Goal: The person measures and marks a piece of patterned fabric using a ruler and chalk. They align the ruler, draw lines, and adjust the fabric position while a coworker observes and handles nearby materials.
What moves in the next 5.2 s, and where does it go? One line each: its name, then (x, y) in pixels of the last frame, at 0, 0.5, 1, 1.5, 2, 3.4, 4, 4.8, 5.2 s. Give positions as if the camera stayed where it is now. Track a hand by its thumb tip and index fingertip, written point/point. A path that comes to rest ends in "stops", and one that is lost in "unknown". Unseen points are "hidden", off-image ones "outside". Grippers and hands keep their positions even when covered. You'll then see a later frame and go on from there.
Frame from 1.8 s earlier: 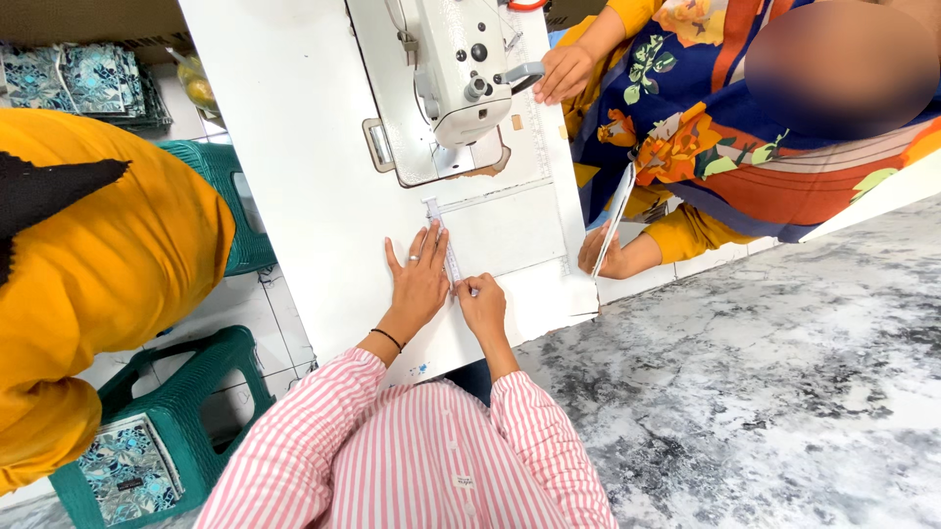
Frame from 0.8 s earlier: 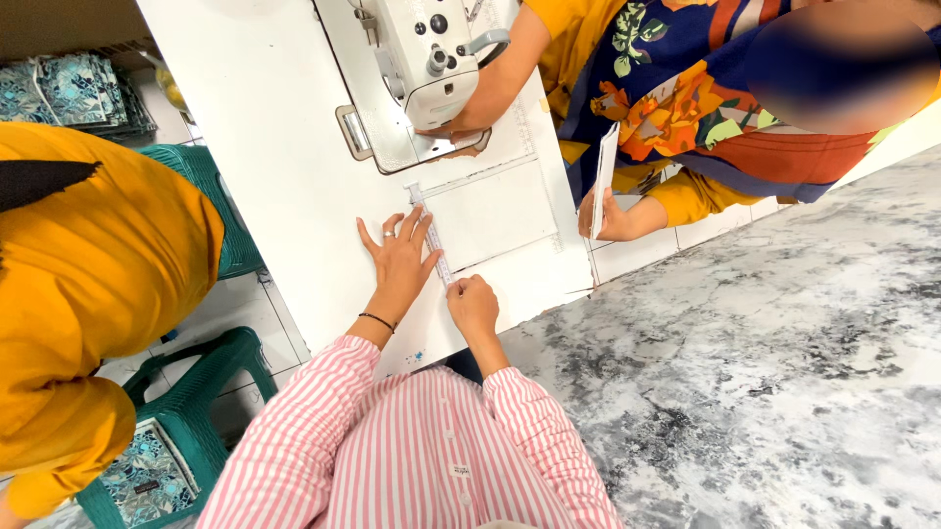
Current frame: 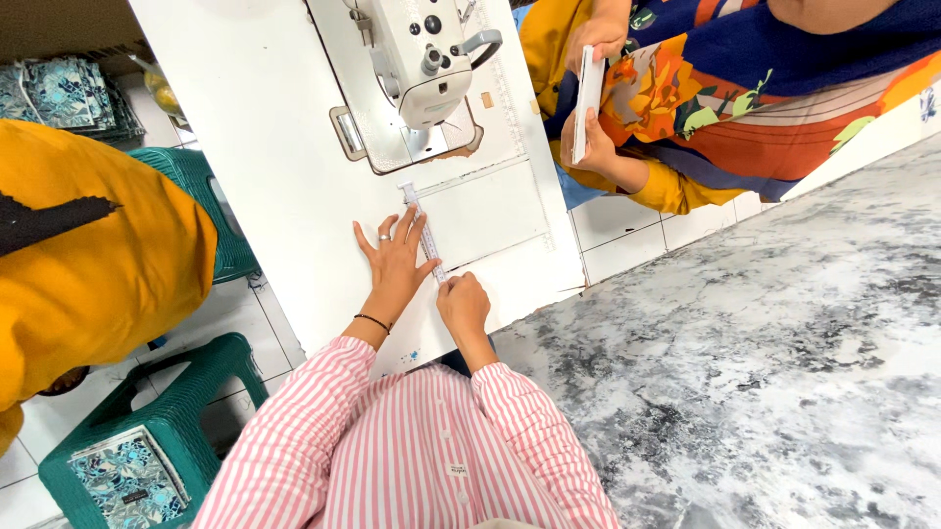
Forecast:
white rectangular fabric panel: (479, 213) (479, 213) (479, 213) (479, 213) (479, 213) (463, 229) (285, 187) (296, 92) (300, 98)
white measuring tape: (426, 238) (427, 239) (426, 241) (419, 280) (473, 361) (513, 332) (521, 301) (479, 284) (479, 285)
left hand: (438, 265)/(422, 216) (435, 264)/(422, 216) (434, 269)/(421, 216) (421, 286)/(427, 243) (418, 321)/(421, 337) (445, 284)/(455, 246) (349, 243)/(304, 210) (335, 184)/(277, 144) (335, 183)/(278, 144)
right hand: (444, 283)/(450, 289) (443, 283)/(447, 287) (441, 284)/(445, 287) (430, 315)/(432, 318) (479, 336)/(470, 333) (514, 328)/(516, 300) (505, 295)/(523, 280) (469, 291)/(477, 257) (469, 292)/(480, 259)

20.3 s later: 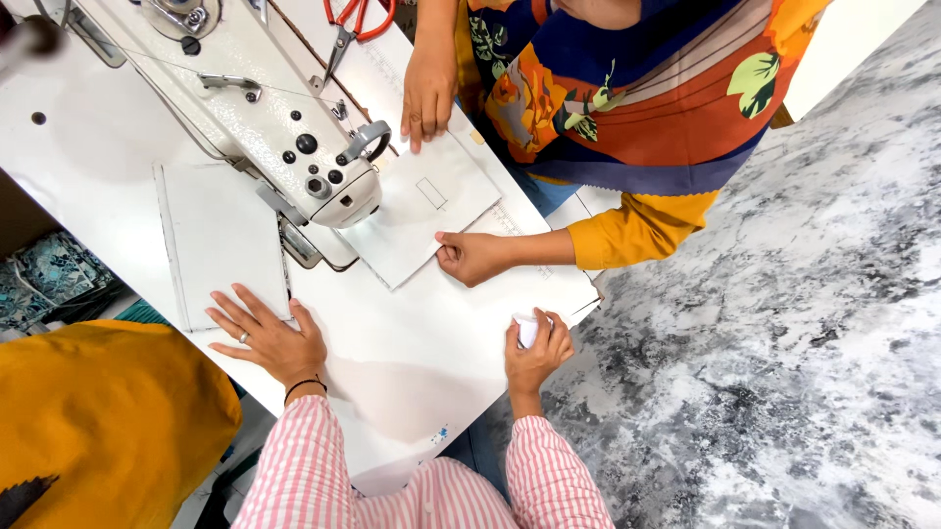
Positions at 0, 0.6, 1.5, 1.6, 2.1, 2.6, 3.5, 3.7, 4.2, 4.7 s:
white rectangular fabric panel: (223, 244) (223, 244) (223, 244) (223, 244) (211, 236) (208, 237) (145, 229) (151, 226) stops
left hand: (295, 303)/(233, 284) (298, 303)/(235, 284) (283, 308)/(228, 288) (281, 311)/(232, 286) (283, 308)/(241, 278) (280, 312)/(235, 280) (219, 304)/(175, 277) stops

